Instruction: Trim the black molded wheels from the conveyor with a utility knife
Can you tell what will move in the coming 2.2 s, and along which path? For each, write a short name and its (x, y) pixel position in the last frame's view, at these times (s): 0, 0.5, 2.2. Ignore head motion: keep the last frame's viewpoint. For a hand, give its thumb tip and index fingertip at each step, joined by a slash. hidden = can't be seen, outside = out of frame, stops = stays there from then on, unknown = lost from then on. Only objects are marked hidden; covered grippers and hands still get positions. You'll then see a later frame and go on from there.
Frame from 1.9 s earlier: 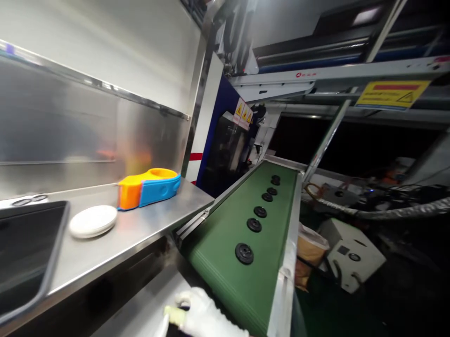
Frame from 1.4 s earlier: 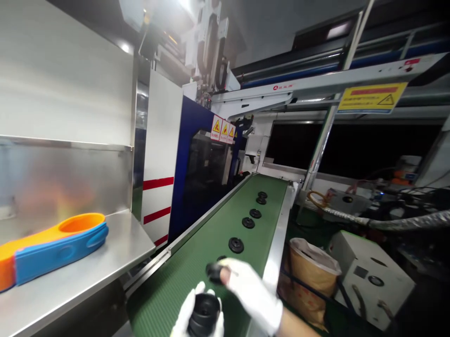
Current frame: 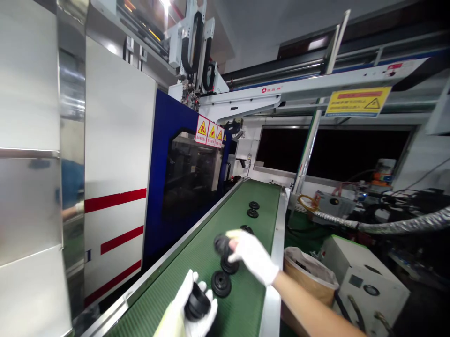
stack of black wheels: (196, 303) (173, 289) (174, 333)
black molded wheel: (224, 246) (251, 221) (247, 226)
left hand: (195, 271)/(196, 274) (175, 278)/(169, 269) (187, 330)/(187, 317)
right hand: (231, 240)/(230, 235) (252, 213)/(254, 212) (212, 326)/(193, 298)

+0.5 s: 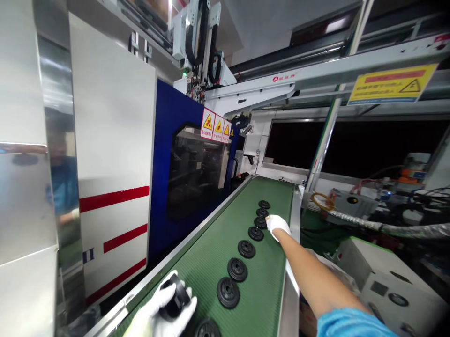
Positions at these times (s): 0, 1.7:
stack of black wheels: (174, 299) outside
left hand: (176, 287)/(171, 275) outside/(189, 333)
right hand: (264, 214)/(266, 212) outside/(196, 310)

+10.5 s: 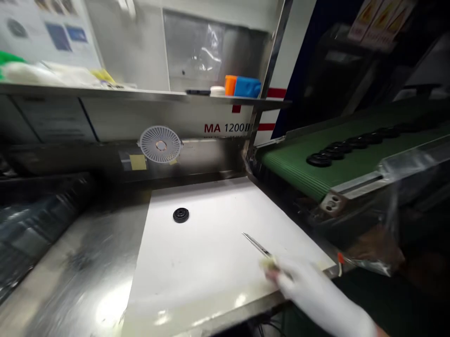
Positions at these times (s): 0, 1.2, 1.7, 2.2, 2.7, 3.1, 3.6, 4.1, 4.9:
utility knife: (262, 249) hidden (182, 292) (179, 276) (178, 271) (184, 258) (185, 261) (184, 266) (180, 275)
black molded wheel: (181, 215) (154, 303) (157, 299) (163, 268) (164, 264) (166, 263) (167, 264) (168, 263) (170, 261)
left hand: (167, 271)/(171, 268) (153, 261)/(158, 259) (157, 263)/(156, 255) (155, 248)/(155, 235) (163, 244)/(169, 227) (166, 236)/(165, 232) (164, 244)/(172, 227) (164, 244)/(172, 228) (166, 239)/(165, 231)

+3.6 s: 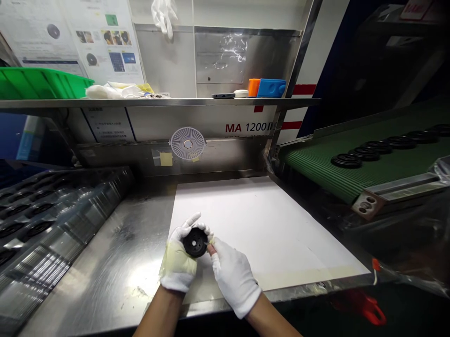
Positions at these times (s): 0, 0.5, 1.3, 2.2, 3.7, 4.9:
utility knife: (209, 244) (209, 248) (205, 254) (209, 253) hidden hidden
black molded wheel: (195, 242) (196, 242) (198, 241) (195, 242) (204, 245) (194, 262)
left hand: (193, 226)/(198, 214) (193, 226)/(199, 215) (194, 223)/(193, 216) (191, 226)/(196, 217) (198, 236)/(202, 220) (190, 239)/(196, 237)
right hand: (211, 246)/(208, 249) (211, 249)/(208, 254) (210, 255)/(207, 261) (214, 253)/(208, 262) (291, 181)/(294, 189) unknown

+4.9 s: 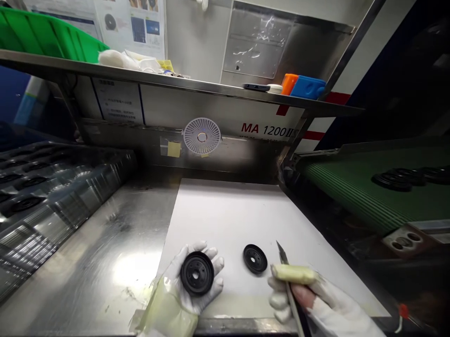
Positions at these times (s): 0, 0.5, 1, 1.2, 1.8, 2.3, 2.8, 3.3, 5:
utility knife: hidden (283, 329) (283, 323) (283, 323) (281, 323) (276, 310) (293, 318) (293, 324) (280, 306)
black molded wheel: (197, 274) (203, 294) (205, 300) (205, 301) (204, 300) (201, 297) (207, 301) (212, 305) (217, 330)
left hand: (195, 246)/(202, 244) (209, 261)/(215, 262) (214, 270)/(222, 271) (215, 270)/(222, 272) (213, 268)/(221, 273) (210, 263)/(218, 265) (226, 294)/(215, 284) (224, 290)/(219, 288) (238, 320)/(236, 316)

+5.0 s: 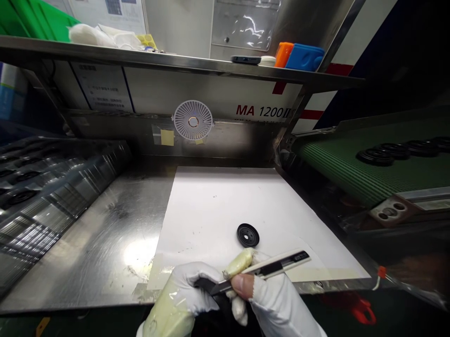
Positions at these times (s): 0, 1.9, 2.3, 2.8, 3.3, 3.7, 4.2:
utility knife: (262, 271) (233, 230) (214, 245) (197, 285) (201, 264) (209, 244) (209, 245)
black molded wheel: (213, 296) (109, 210) stops
black molded wheel: (247, 235) (200, 243) (195, 248) (188, 259) (183, 255) (192, 241) (197, 238)
left hand: (222, 283)/(221, 281) (195, 226)/(196, 216) (198, 228)/(197, 218) (184, 245)/(186, 223) (181, 230)/(181, 227) (192, 224)/(197, 210) (195, 221)/(200, 208)
right hand: (230, 276)/(230, 285) (234, 234)/(229, 243) (217, 247)/(218, 257) (204, 290)/(202, 298) (205, 271)/(202, 279) (214, 250)/(206, 248) (215, 250)/(210, 255)

